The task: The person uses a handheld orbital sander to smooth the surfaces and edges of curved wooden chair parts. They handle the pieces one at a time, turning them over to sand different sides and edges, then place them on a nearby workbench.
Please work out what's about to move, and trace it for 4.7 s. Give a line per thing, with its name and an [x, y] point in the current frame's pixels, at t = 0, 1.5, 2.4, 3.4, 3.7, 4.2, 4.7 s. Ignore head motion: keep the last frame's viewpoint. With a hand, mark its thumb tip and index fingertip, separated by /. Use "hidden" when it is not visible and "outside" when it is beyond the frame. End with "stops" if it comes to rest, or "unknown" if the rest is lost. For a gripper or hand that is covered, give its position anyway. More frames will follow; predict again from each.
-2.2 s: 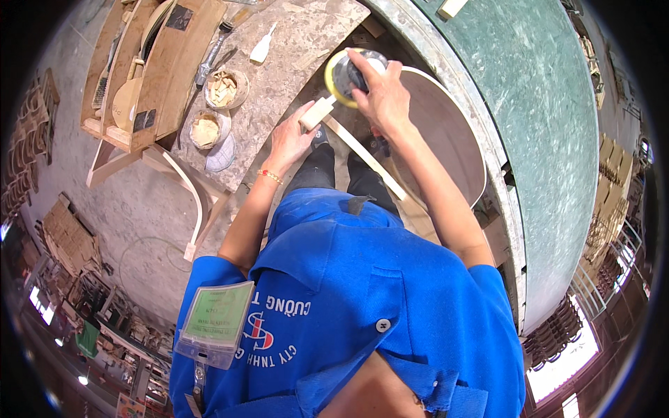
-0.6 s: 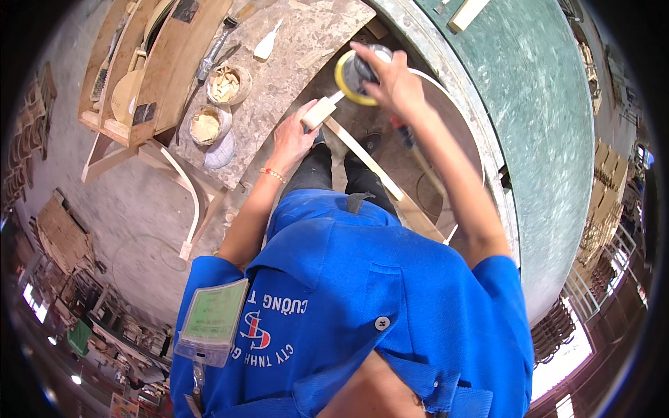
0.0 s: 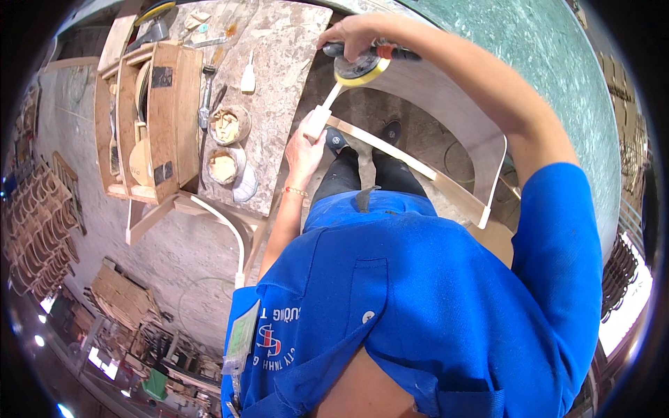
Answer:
orbital sander with yellow pad: [360, 63] [468, 187] [510, 184] [527, 170] [541, 113] [542, 98] [542, 98]
long curved wooden stick: outside outside outside outside outside outside [505, 63]
left hand: [324, 134]/[310, 113] [309, 107]/[308, 101] [304, 105]/[302, 103] [303, 109]/[302, 109] [304, 118]/[304, 114] [386, 1]/outside outside
right hand: [346, 63]/[312, 52] [459, 204]/[472, 173] [500, 191]/[520, 174] [519, 178]/[545, 166] [533, 117]/[555, 107] outside [520, 124]/[492, 82]

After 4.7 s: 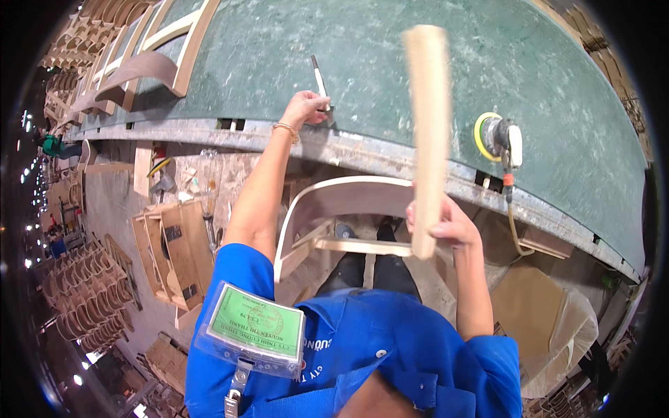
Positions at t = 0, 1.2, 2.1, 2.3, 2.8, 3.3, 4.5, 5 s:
long curved wooden stick: [430, 141] [372, 276] [339, 275] [283, 294] [243, 306] [251, 294] [273, 261] [370, 288]
thin chisel with taped handle: [321, 84] [262, 219] [267, 222] [268, 222] [270, 224] [268, 229] [228, 237] [195, 236]
left hand: [332, 99]/[326, 103] [272, 239]/[278, 225] [276, 242]/[281, 230] [276, 243]/[281, 231] [277, 247]/[282, 235] [277, 250]/[281, 239] [249, 252]/[250, 240] [217, 234]/[211, 229]
right hand: [432, 225]/[411, 178] [395, 256]/[402, 232] [367, 263]/[384, 229] [329, 279]/[332, 229] [290, 292]/[288, 240] [299, 286]/[291, 239] [293, 277]/[311, 226] [377, 279]/[417, 234]

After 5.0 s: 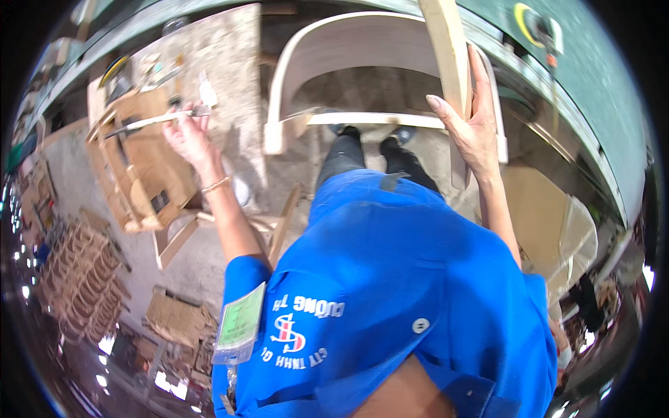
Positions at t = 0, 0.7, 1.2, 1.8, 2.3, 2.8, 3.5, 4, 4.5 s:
long curved wooden stick: [456, 78] [594, 197] [589, 193] [591, 179] [618, 195] [616, 190] [455, 172] [516, 101] [479, 56]
thin chisel with taped handle: [157, 120] [501, 84] [505, 87] [515, 100] [514, 105] [513, 106] [381, 54] [199, 110] [244, 81]
left hand: [187, 109]/[178, 109] [503, 114]/[503, 105] [503, 118]/[503, 109] [507, 125]/[509, 117] [505, 128]/[509, 119] [506, 129]/[508, 121] [394, 76]/[385, 54] [236, 117]/[229, 105] [261, 107]/[265, 96]
right hand: [431, 101]/[470, 51] [578, 204]/[602, 192] [570, 212]/[595, 191] [582, 191]/[596, 159] [603, 187]/[604, 162] [601, 185]/[620, 156] [476, 175]/[478, 154] [511, 133]/[512, 118] [473, 135]/[464, 91]

